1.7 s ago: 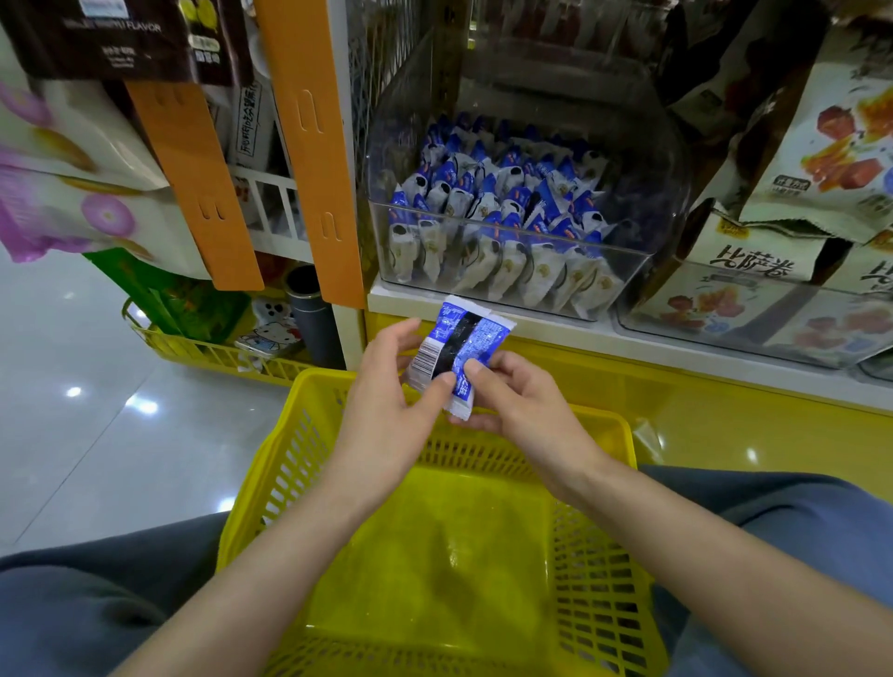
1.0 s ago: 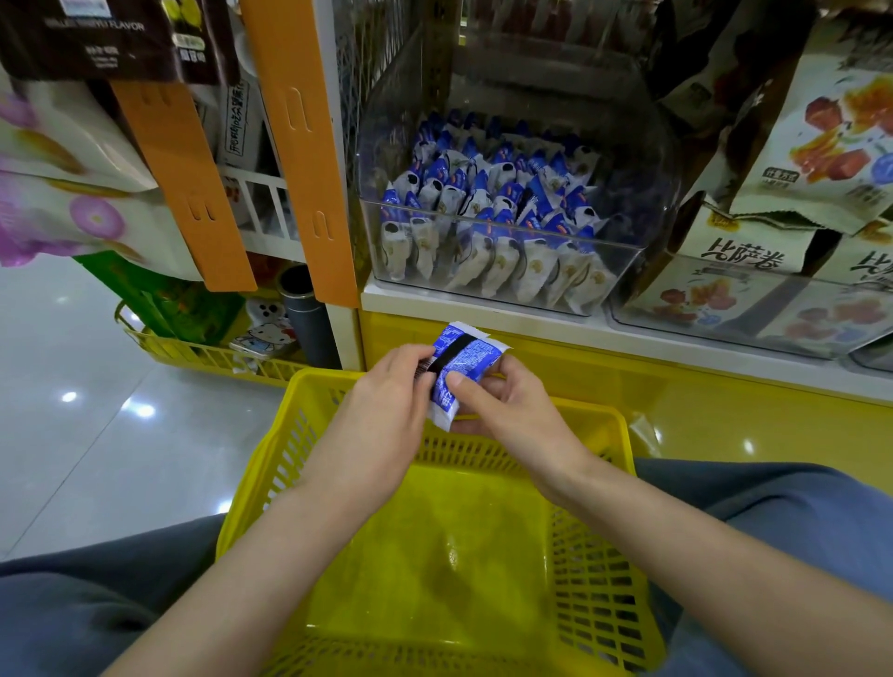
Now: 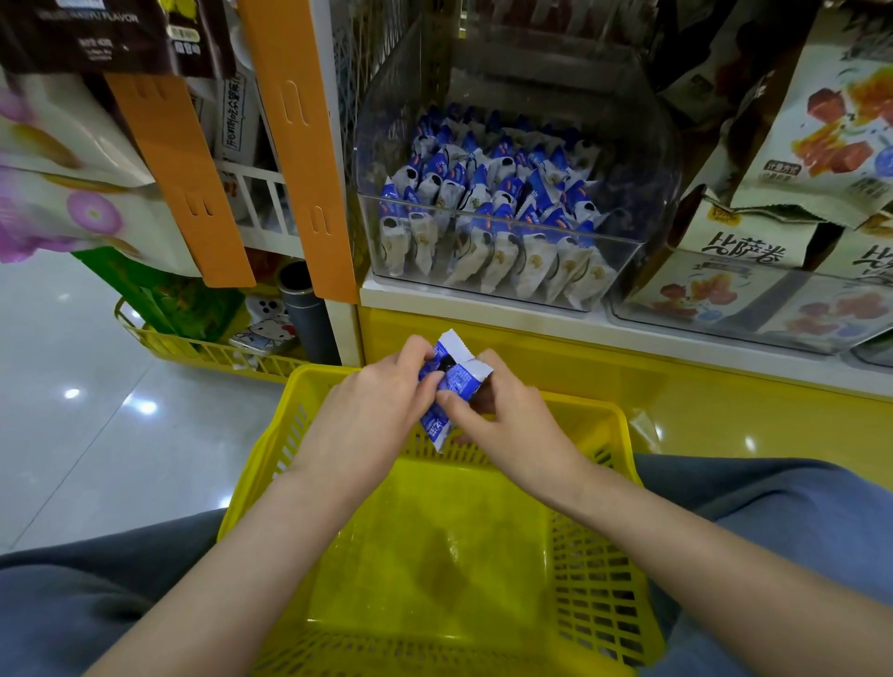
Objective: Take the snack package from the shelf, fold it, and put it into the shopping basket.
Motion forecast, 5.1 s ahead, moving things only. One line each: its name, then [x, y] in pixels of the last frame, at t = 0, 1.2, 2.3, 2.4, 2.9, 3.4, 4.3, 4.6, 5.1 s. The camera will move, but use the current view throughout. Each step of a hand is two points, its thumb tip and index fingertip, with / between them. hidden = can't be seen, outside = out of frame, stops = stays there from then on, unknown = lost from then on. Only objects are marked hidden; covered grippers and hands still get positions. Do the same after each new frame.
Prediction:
blue and white cookie packet: [452, 385] [387, 385] [412, 330] [414, 327] [407, 294] [436, 314] [493, 139] [469, 192] [469, 230]
blue and white cookie packet: [472, 248] [472, 248] [474, 243] [472, 242] [497, 177] [473, 330] [388, 313] [393, 310] [398, 308]
left hand: [441, 364]/[432, 347] [390, 400]/[394, 366] [405, 302]/[411, 305] [406, 298]/[415, 302] [398, 276]/[402, 270] [407, 282]/[440, 294] [375, 291]/[388, 283] [379, 286]/[390, 281] [387, 287]/[395, 278]
right hand: [433, 392]/[452, 386] [393, 351]/[385, 338] [487, 204]/[481, 194] [482, 209]/[477, 202] [514, 119]/[507, 128] [483, 274]/[484, 276] [506, 114]/[509, 109] [456, 168]/[463, 162] [449, 210]/[455, 208]

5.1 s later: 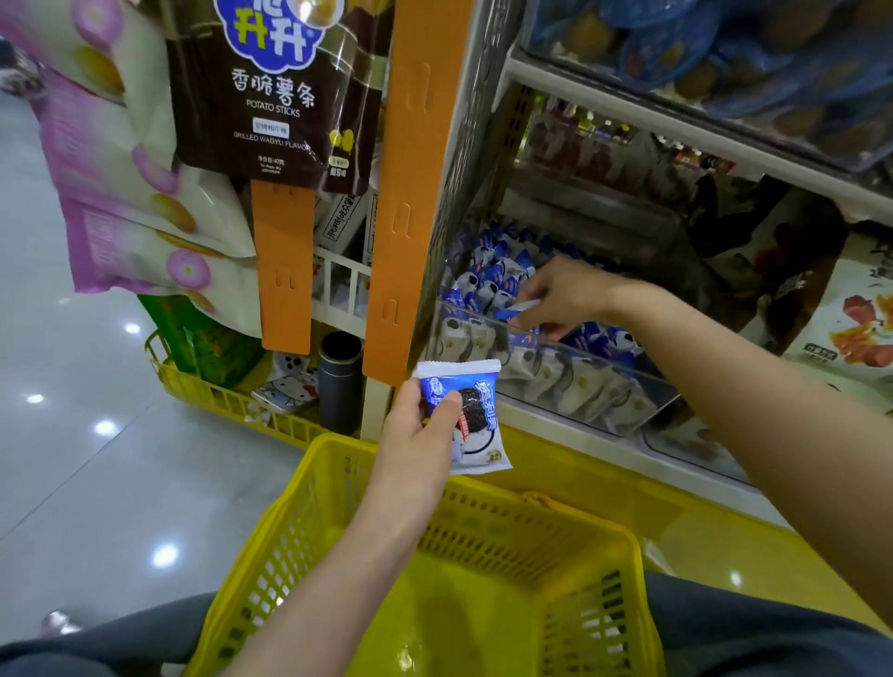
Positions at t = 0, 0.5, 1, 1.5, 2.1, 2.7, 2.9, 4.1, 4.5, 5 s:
blue and white cookie packet: [465, 416] [468, 426] [474, 427] [491, 491] [487, 515] [487, 481] [486, 512] [483, 572] [507, 609] [492, 643]
left hand: [454, 391]/[464, 385] [461, 397]/[468, 386] [465, 399]/[474, 390] [485, 447]/[506, 447] [498, 459]/[510, 474] [456, 448]/[465, 467] [477, 464]/[484, 481] [470, 564]/[473, 544] [515, 626]/[500, 587] [484, 608]/[477, 601]
right hand: [507, 322]/[511, 320] [485, 309]/[510, 316] [501, 314]/[506, 292] [499, 466]/[497, 448] [500, 473]/[504, 479] [490, 530]/[507, 463] [500, 486]/[504, 477] [502, 590]/[511, 577] [511, 609]/[507, 604] [485, 644]/[499, 616]

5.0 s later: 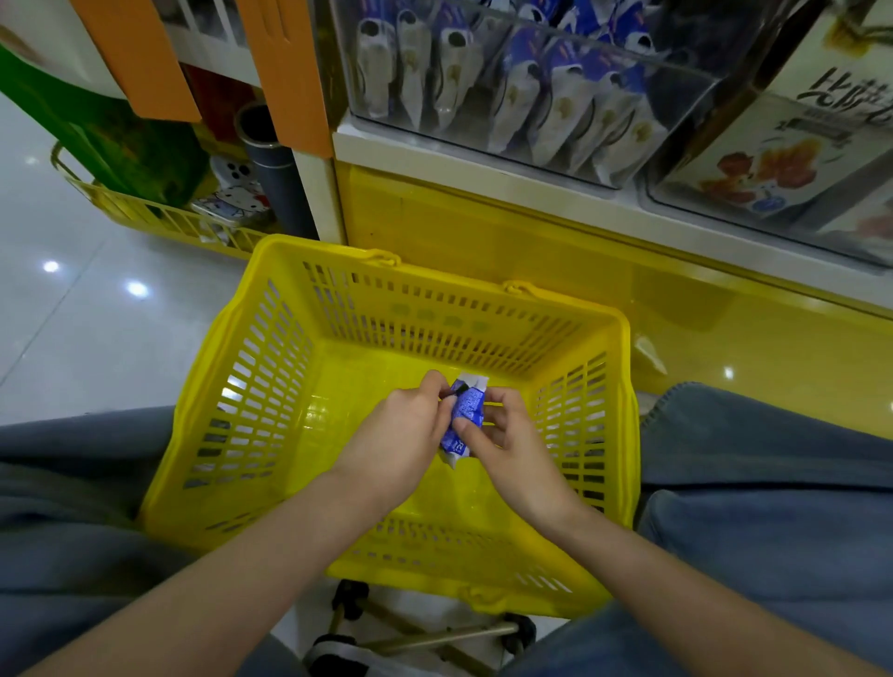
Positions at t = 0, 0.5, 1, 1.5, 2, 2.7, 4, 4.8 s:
blue and white cookie packet: [463, 416] [472, 411] [482, 404] [544, 253] [532, 215] [516, 264] [573, 376] [559, 1]
blue and white cookie packet: [515, 92] [515, 92] [515, 92] [515, 92] [507, 90] outside [514, 366] [499, 227]
left hand: [451, 386]/[446, 382] [448, 412]/[465, 391] [473, 399]/[486, 390] [530, 240]/[546, 231] [511, 197]/[523, 193] [492, 256]/[499, 258] [526, 341]/[525, 334] [503, 218]/[491, 200]
right hand: [453, 416]/[467, 392] [465, 407]/[476, 389] [468, 421]/[488, 371] [588, 170]/[588, 138] [513, 27]/[552, 58] outside [556, 387]/[571, 363] outside

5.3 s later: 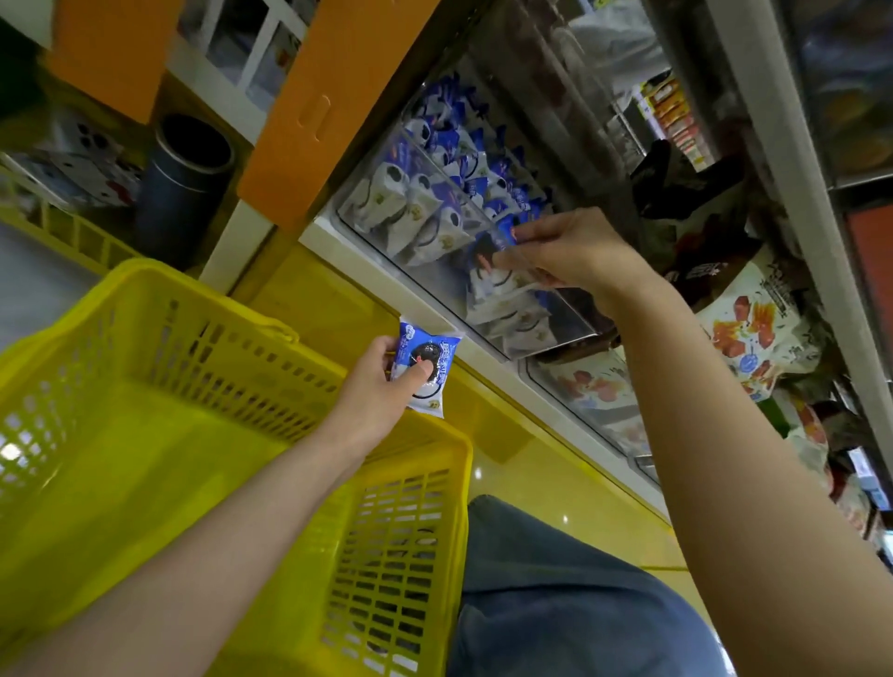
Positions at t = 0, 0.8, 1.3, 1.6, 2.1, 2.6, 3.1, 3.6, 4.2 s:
blue and white cookie packet: [500, 265] [465, 265] stops
blue and white cookie packet: [424, 367] [419, 447] [338, 598] [312, 622] [317, 609] [315, 603] [311, 627] [327, 626] [346, 599]
left hand: [425, 355]/[417, 336] [429, 439]/[423, 424] [359, 566]/[356, 574] [334, 563]/[317, 599] [340, 579]/[330, 584] [311, 566]/[318, 575] [337, 581]/[334, 600] [347, 581]/[337, 580] [324, 566]/[328, 580]
right hand: [489, 253]/[500, 234] [501, 393]/[505, 370] [363, 576]/[360, 576] [341, 580]/[341, 599] [352, 578]/[354, 589] [318, 634]/[360, 564] [345, 590]/[338, 601] [359, 595]/[361, 600] [342, 638]/[345, 630]

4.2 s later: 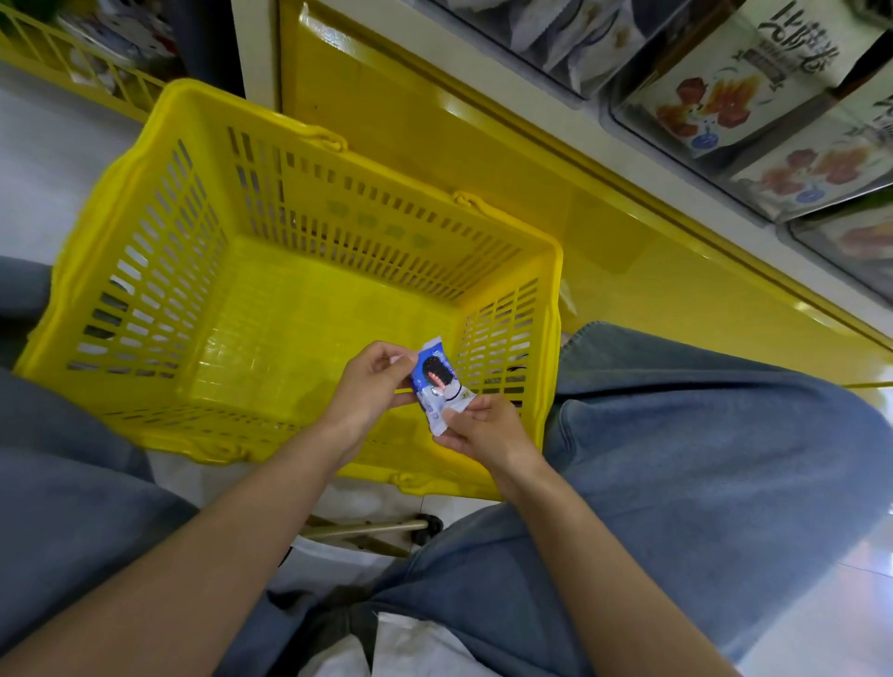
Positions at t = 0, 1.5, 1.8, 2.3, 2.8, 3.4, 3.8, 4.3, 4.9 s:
blue and white cookie packet: [441, 385] [444, 345] [440, 354] [440, 373] [433, 390] [462, 367] [510, 315] [501, 85] [447, 21]
left hand: [412, 354]/[415, 361] [435, 349]/[434, 322] [439, 338]/[430, 336] [437, 356]/[430, 334] [425, 369]/[413, 334] [441, 339]/[455, 343] [496, 284]/[518, 294] [511, 77]/[528, 74] [458, 3]/[464, 3]
right hand: [440, 412]/[444, 409] [443, 368]/[458, 346] [440, 359]/[451, 348] [459, 358]/[449, 378] [433, 384]/[443, 374] [455, 360]/[450, 351] [485, 308]/[500, 296] [522, 108]/[543, 27] outside

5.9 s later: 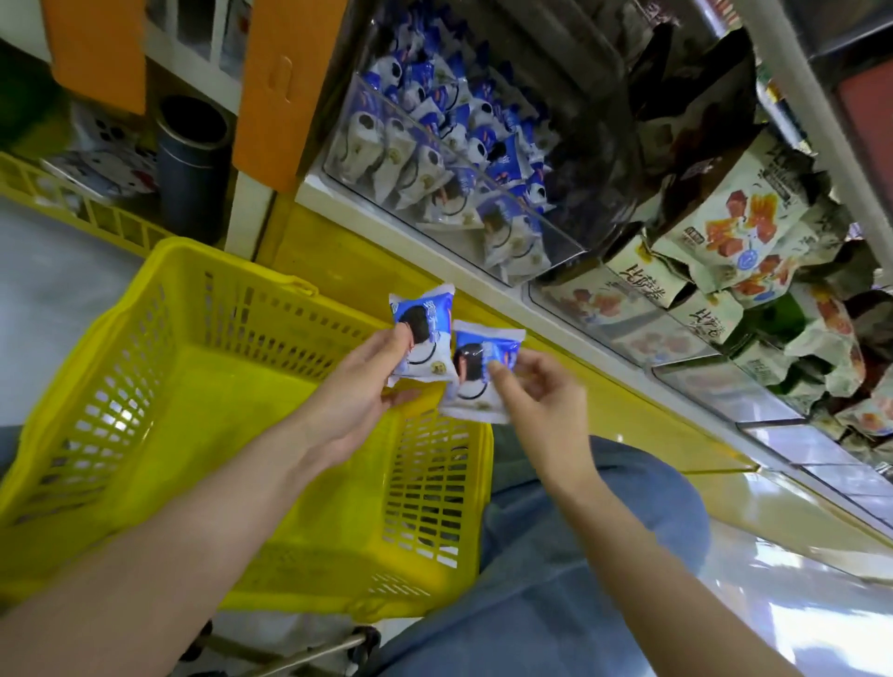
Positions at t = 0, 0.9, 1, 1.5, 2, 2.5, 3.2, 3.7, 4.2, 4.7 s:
blue and white cookie packet: [423, 335] [467, 360] [500, 321] [522, 170] [477, 200] [466, 213] [466, 213] hidden hidden hidden
blue and white cookie packet: [480, 373] [427, 382] [435, 360] [447, 326] [451, 326] [451, 335] [421, 510] [362, 531] [372, 496] [359, 510]
left hand: [407, 326]/[433, 327] [428, 332]/[435, 343] [433, 338]/[439, 334] [444, 308]/[445, 294] [448, 309]/[449, 297] [447, 314]/[447, 305] [420, 507]/[420, 488] [365, 497]/[368, 508] [367, 498]/[355, 483] [364, 486]/[367, 481]
right hand: [491, 363]/[491, 357] [473, 367]/[491, 349] [507, 326]/[531, 309] [520, 154]/[536, 149] [472, 176]/[476, 184] [508, 139]/[498, 153] [443, 490]/[442, 506] [376, 508]/[377, 508] [403, 495]/[407, 493] [358, 503]/[367, 485]

